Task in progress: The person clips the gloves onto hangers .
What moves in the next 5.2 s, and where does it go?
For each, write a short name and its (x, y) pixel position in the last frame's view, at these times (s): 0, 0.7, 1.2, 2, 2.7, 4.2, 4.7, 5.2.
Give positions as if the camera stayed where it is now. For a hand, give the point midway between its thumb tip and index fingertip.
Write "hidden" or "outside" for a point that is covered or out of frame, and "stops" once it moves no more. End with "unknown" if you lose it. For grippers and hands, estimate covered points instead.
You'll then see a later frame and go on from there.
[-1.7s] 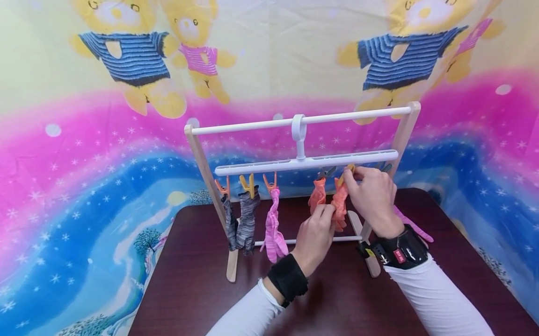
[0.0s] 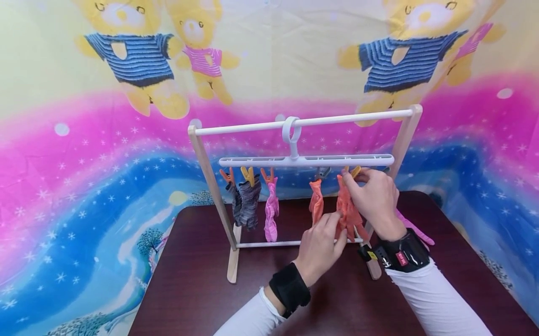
left hand: (348, 223) (341, 235) (337, 235) (332, 242) (320, 249) (302, 260) (306, 262) (313, 262)
right hand: (350, 175) (351, 178) (350, 188) (359, 210) (359, 228) (352, 246) (355, 248) (360, 250)

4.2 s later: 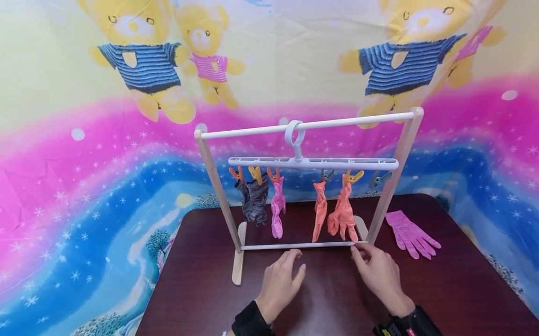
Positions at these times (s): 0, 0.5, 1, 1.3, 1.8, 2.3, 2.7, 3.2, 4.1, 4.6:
left hand: (306, 261) (310, 263) (317, 263) (321, 265) (329, 267) (336, 267) stops
right hand: (356, 247) (358, 249) (364, 251) (371, 255) (385, 257) (394, 252) (399, 246) (403, 238) (398, 238) (399, 242)

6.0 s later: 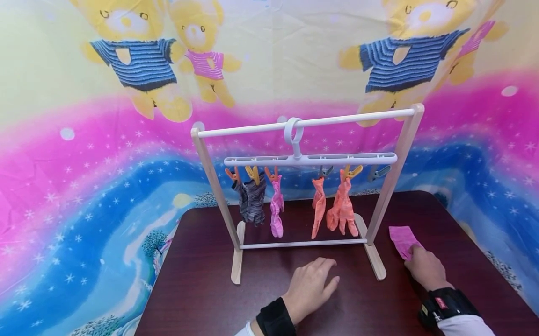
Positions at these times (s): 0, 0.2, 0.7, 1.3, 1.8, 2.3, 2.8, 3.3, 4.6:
pink glove: (405, 242) (405, 243) (401, 246) (402, 237) (404, 228) (405, 226) (409, 221) (404, 224) (390, 230)
left hand: (340, 272) (340, 273) (341, 272) (344, 259) (348, 250) (351, 242) (355, 239) (357, 235) (371, 216)
right hand: (414, 260) (414, 261) (413, 264) (414, 252) (413, 244) (416, 242) (421, 239) (414, 241) (399, 244)

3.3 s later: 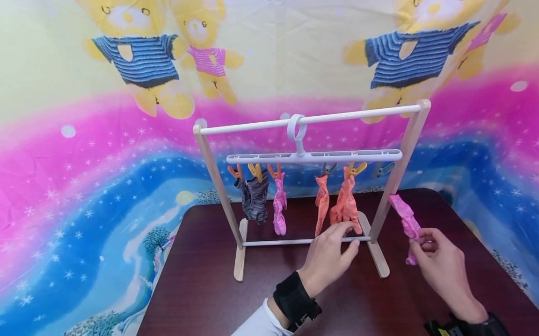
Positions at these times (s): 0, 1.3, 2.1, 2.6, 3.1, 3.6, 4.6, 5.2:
pink glove: (408, 222) (394, 229) (392, 229) (392, 231) stops
left hand: (361, 233) (375, 214) (383, 200) (387, 195) (390, 185) (389, 173) (393, 185) (394, 189)
right hand: (419, 239) (403, 243) (401, 243) (400, 244) stops

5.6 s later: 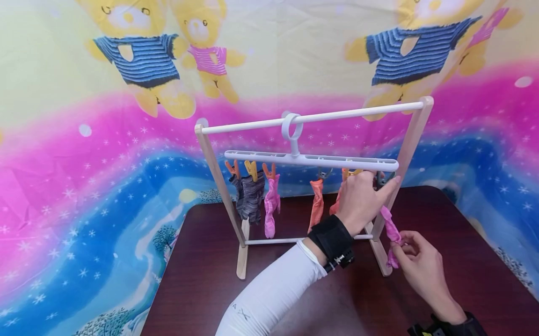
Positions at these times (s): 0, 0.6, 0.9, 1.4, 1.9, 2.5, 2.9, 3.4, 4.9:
pink glove: (392, 231) (393, 229) (393, 224) (394, 222) (391, 224) (390, 223) (390, 221) (391, 217) (393, 214)
left hand: (393, 184) (387, 182) (385, 183) (386, 186) (386, 184) (384, 184) (384, 186) (382, 185) (390, 185)
right hand: (399, 242) (399, 239) (400, 238) (400, 237) (395, 238) (395, 239) (396, 234) (395, 228) (398, 223)

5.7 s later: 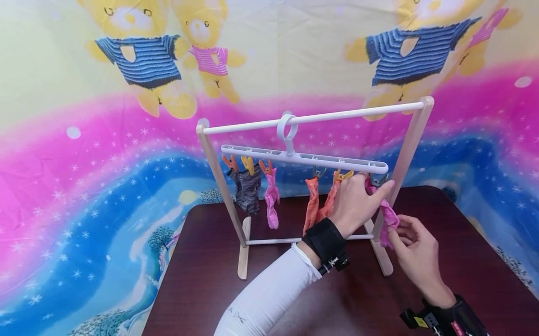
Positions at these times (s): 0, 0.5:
left hand: (385, 189) (380, 179)

